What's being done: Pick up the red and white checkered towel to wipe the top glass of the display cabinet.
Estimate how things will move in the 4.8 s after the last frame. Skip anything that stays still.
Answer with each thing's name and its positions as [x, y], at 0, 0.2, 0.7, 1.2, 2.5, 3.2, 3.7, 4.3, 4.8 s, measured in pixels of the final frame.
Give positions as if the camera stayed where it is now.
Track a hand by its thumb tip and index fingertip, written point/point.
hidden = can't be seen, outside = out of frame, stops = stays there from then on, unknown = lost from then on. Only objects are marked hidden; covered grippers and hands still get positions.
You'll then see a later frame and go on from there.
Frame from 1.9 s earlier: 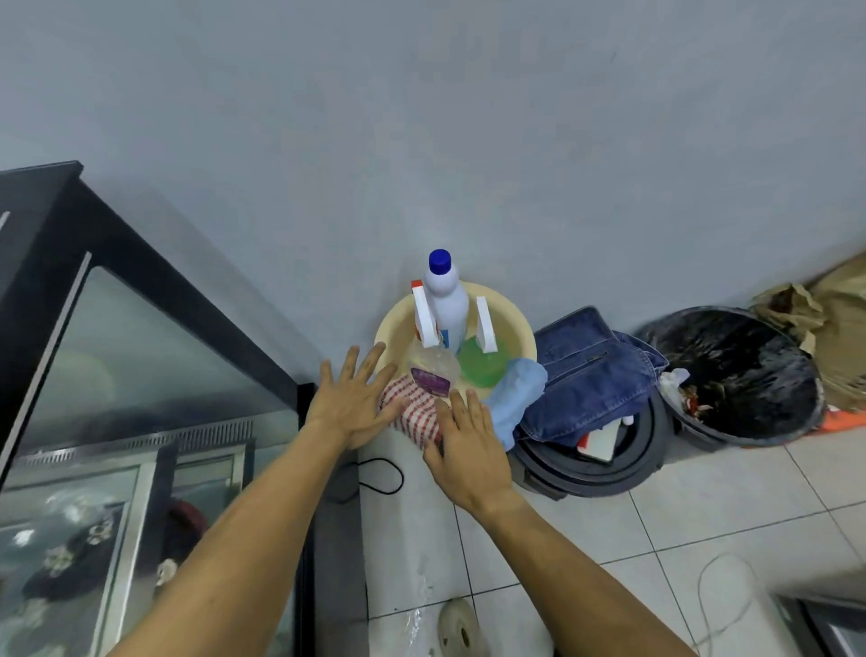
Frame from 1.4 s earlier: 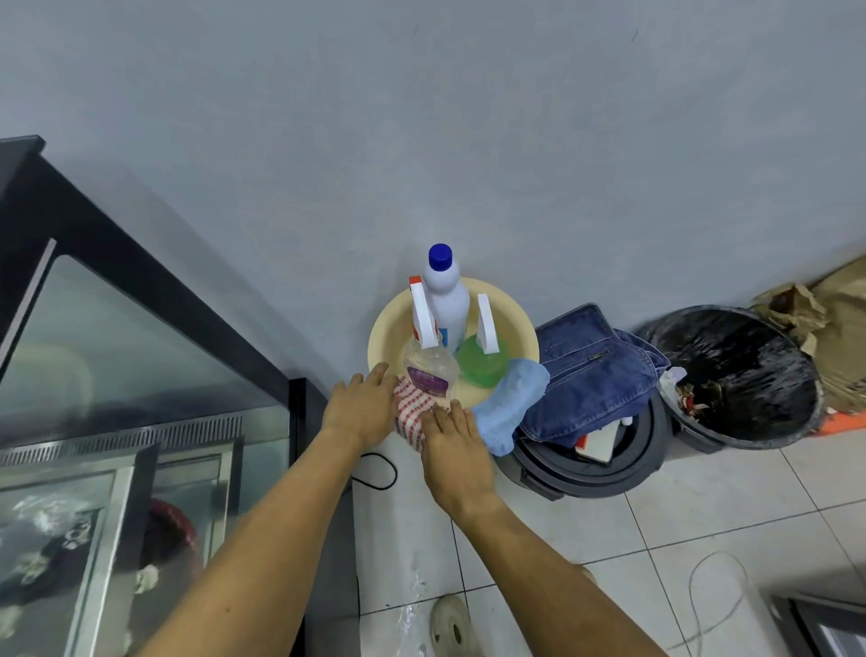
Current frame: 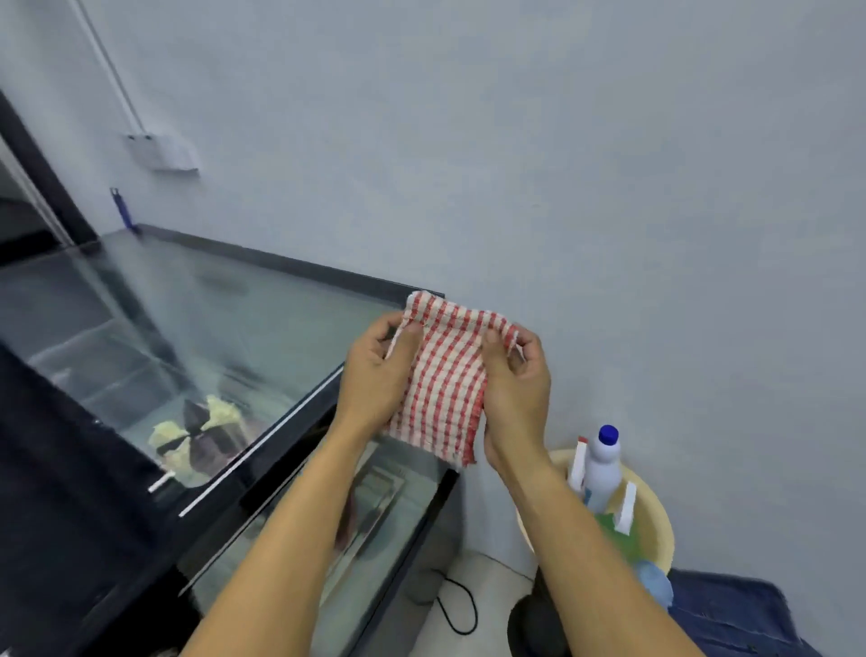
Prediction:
red and white checkered towel: [445, 377] [335, 388] [167, 461] [193, 452] [74, 521] [149, 499] [150, 476] [88, 446] [170, 430]
left hand: [416, 324]/[428, 321] [296, 330]/[304, 319] [153, 378]/[151, 376] [160, 410]/[177, 398] [176, 390]/[209, 367] [171, 385]/[207, 367] [175, 385]/[212, 369] [171, 360]/[211, 350] [210, 357]/[240, 336]
right hand: [489, 331]/[490, 325] [391, 329]/[381, 319] [220, 376]/[280, 334] [167, 434]/[223, 395] [104, 480]/[157, 435] [159, 460]/[214, 421] [160, 439]/[215, 405] [102, 419]/[153, 385] [179, 401]/[222, 370]

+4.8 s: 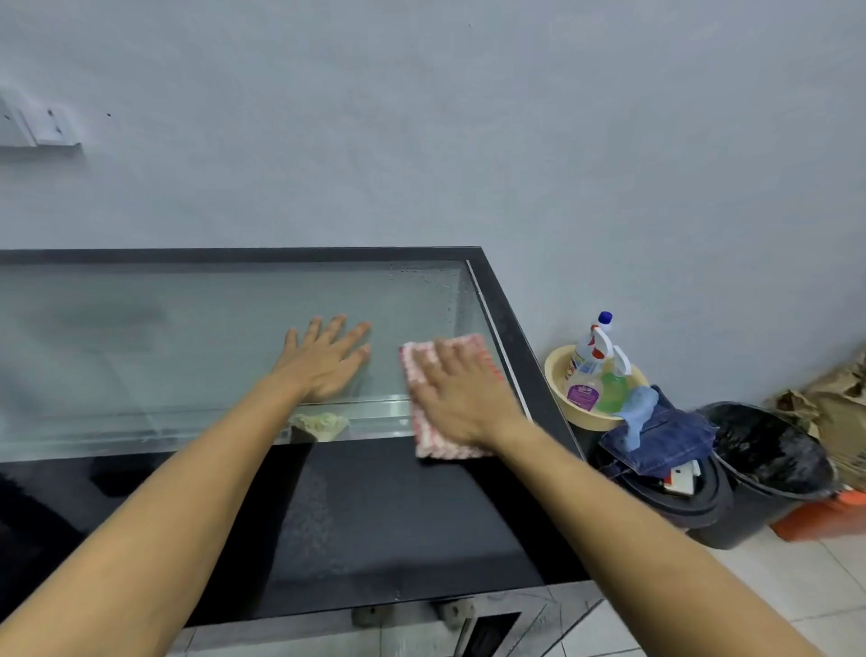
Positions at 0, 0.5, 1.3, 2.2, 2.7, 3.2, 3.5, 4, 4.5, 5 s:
red and white checkered towel: [453, 394] [461, 374] [450, 515] [393, 440] [391, 471] [402, 411] [462, 319] [461, 338] [457, 324] [470, 320]
left hand: [364, 344]/[364, 319] [353, 337]/[359, 317] [346, 333]/[348, 311] [338, 323]/[341, 308] [336, 322]/[341, 302] [340, 317]/[343, 297] [342, 319]/[345, 299] [355, 353]/[372, 330] [352, 348]/[369, 329] [347, 347]/[361, 322]
right hand: [416, 377]/[418, 341] [423, 361]/[425, 329] [430, 541]/[378, 496] [353, 450]/[323, 406] [360, 496]/[309, 455] [367, 418]/[335, 380] [435, 306]/[433, 284] [431, 327]/[430, 302] [428, 315]/[426, 292] [444, 309]/[432, 289]

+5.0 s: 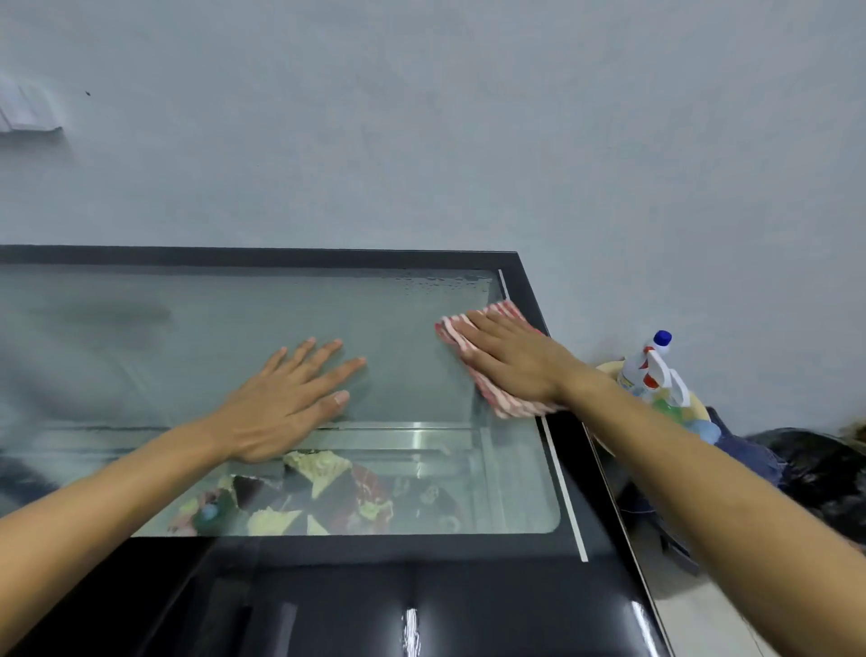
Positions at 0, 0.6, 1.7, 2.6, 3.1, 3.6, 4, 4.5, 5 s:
red and white checkered towel: [498, 358] [492, 310] [492, 294] [416, 298] [455, 283] [463, 305] [482, 338] [507, 343] [511, 382]
left hand: [340, 396]/[362, 357] [313, 346]/[329, 317] [315, 350]/[329, 319] [319, 350]/[333, 316] [315, 345]/[330, 316] [316, 346]/[331, 316] [319, 345]/[331, 315] [319, 348]/[334, 314] [326, 352]/[337, 314]
right hand: [466, 345]/[453, 314] [470, 297]/[458, 275] [465, 281]/[469, 261] [390, 282]/[389, 264] [430, 259]/[429, 246] [434, 284]/[428, 264] [459, 321]/[439, 293] [477, 328]/[464, 302] [481, 369]/[462, 336]

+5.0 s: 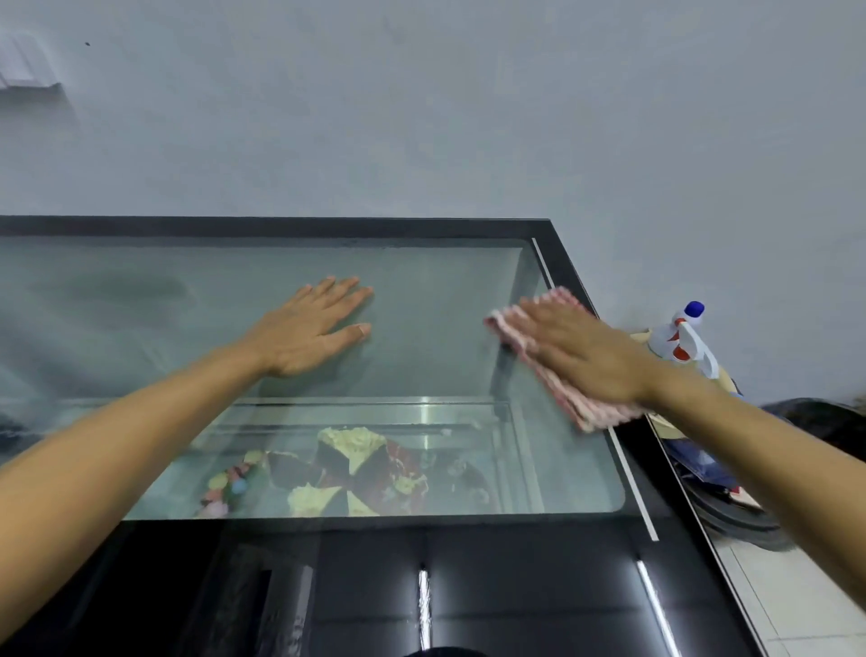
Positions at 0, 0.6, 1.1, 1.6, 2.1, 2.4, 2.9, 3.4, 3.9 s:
red and white checkered towel: [562, 356] [556, 352] [596, 445] [625, 501] [503, 589] [456, 328] [532, 312] [517, 332] [351, 341]
left hand: [365, 326]/[369, 286] [365, 328]/[368, 286] [363, 331]/[363, 288] [363, 331]/[362, 289] [361, 331]/[363, 289] [357, 314]/[364, 287] [314, 299]/[325, 271] [286, 281]/[303, 260] [277, 265]/[286, 245]
right hand: [530, 343]/[507, 308] [523, 336]/[497, 302] [547, 429]/[511, 381] [571, 482]/[524, 428] [464, 600]/[407, 527] [420, 312]/[415, 279] [501, 300]/[485, 272] [486, 320]/[460, 292] [321, 334]/[307, 307]

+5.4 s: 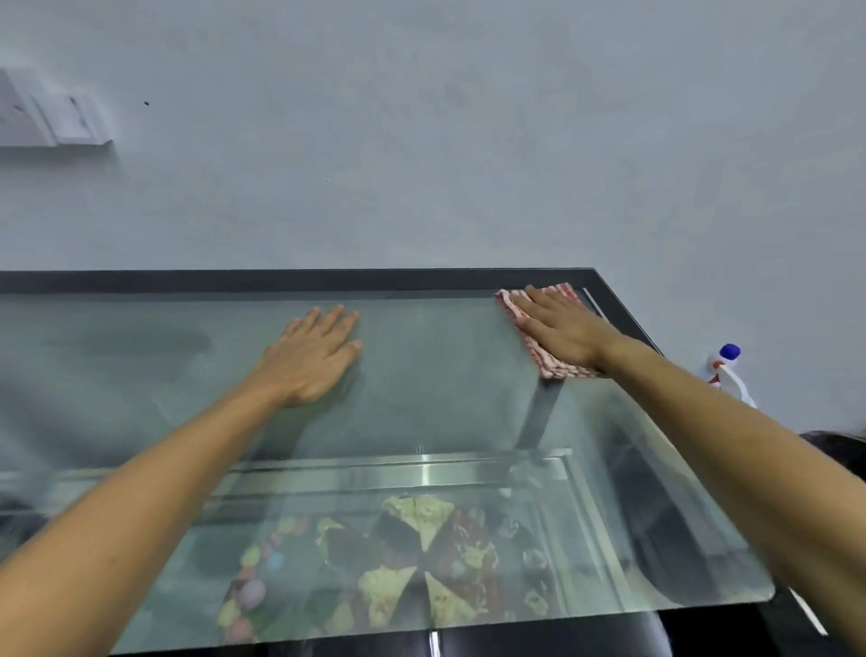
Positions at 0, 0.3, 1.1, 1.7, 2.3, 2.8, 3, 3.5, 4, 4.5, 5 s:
red and white checkered towel: [552, 329] [425, 490] [557, 449] [511, 453] [503, 492] [562, 566] [310, 579] [423, 471] [549, 446] [553, 563] outside
left hand: [356, 339]/[350, 308] [345, 335]/[349, 313] [337, 392]/[337, 352] [324, 416]/[326, 373] [302, 433]/[318, 391] [235, 433]/[261, 395] [235, 432]/[262, 389] [248, 421]/[269, 379] [252, 414]/[272, 374] [255, 401]/[271, 363] [251, 402]/[270, 367]
right hand: [518, 314]/[510, 287] [387, 485]/[354, 434] [517, 435]/[493, 383] [469, 439]/[453, 389] [462, 470]/[445, 418] [525, 541]/[496, 463] [252, 554]/[261, 474] [370, 448]/[388, 395] [517, 416]/[513, 369] [503, 530]/[472, 462] [329, 647]/[296, 560]

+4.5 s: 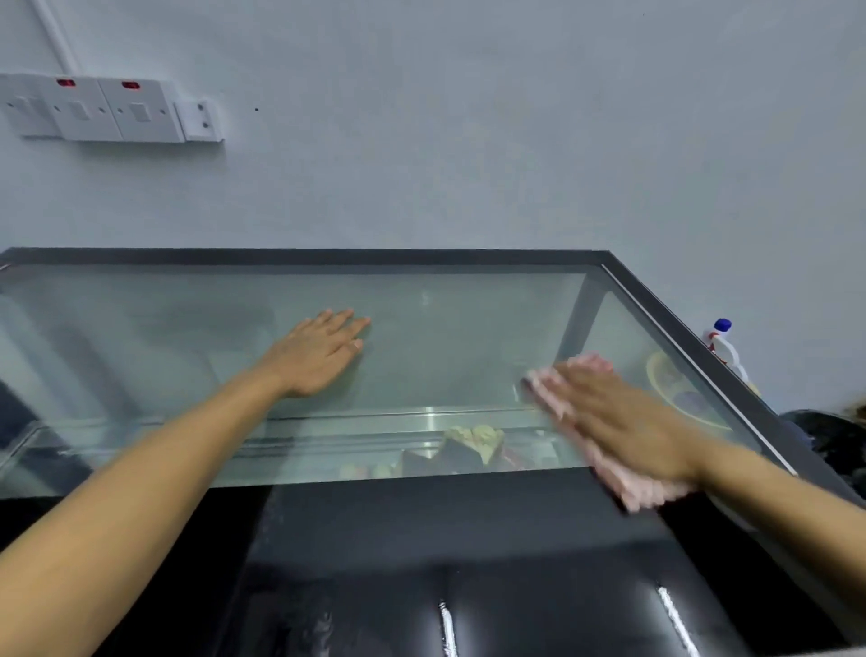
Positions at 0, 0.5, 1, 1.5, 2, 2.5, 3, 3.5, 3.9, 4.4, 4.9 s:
red and white checkered towel: [606, 428] [500, 473] [382, 425] [490, 326] [526, 296] [391, 301] [480, 271] [513, 306] [395, 318] [411, 277] [469, 287]
left hand: [357, 339]/[362, 314] [360, 336]/[361, 317] [351, 306]/[355, 302] [350, 298]/[353, 280] [358, 297]/[352, 277] [350, 285]/[339, 270] [351, 297]/[339, 271] [355, 297]/[340, 271] [342, 280]/[335, 263] stops
right hand: [568, 411]/[542, 367] [466, 465]/[433, 419] [341, 421]/[321, 383] [458, 308]/[465, 286] [501, 277]/[507, 264] [365, 284]/[364, 273] [453, 257]/[459, 243] [489, 297]/[471, 280] [367, 310]/[357, 285] [388, 263]/[386, 247] [439, 270]/[441, 253]

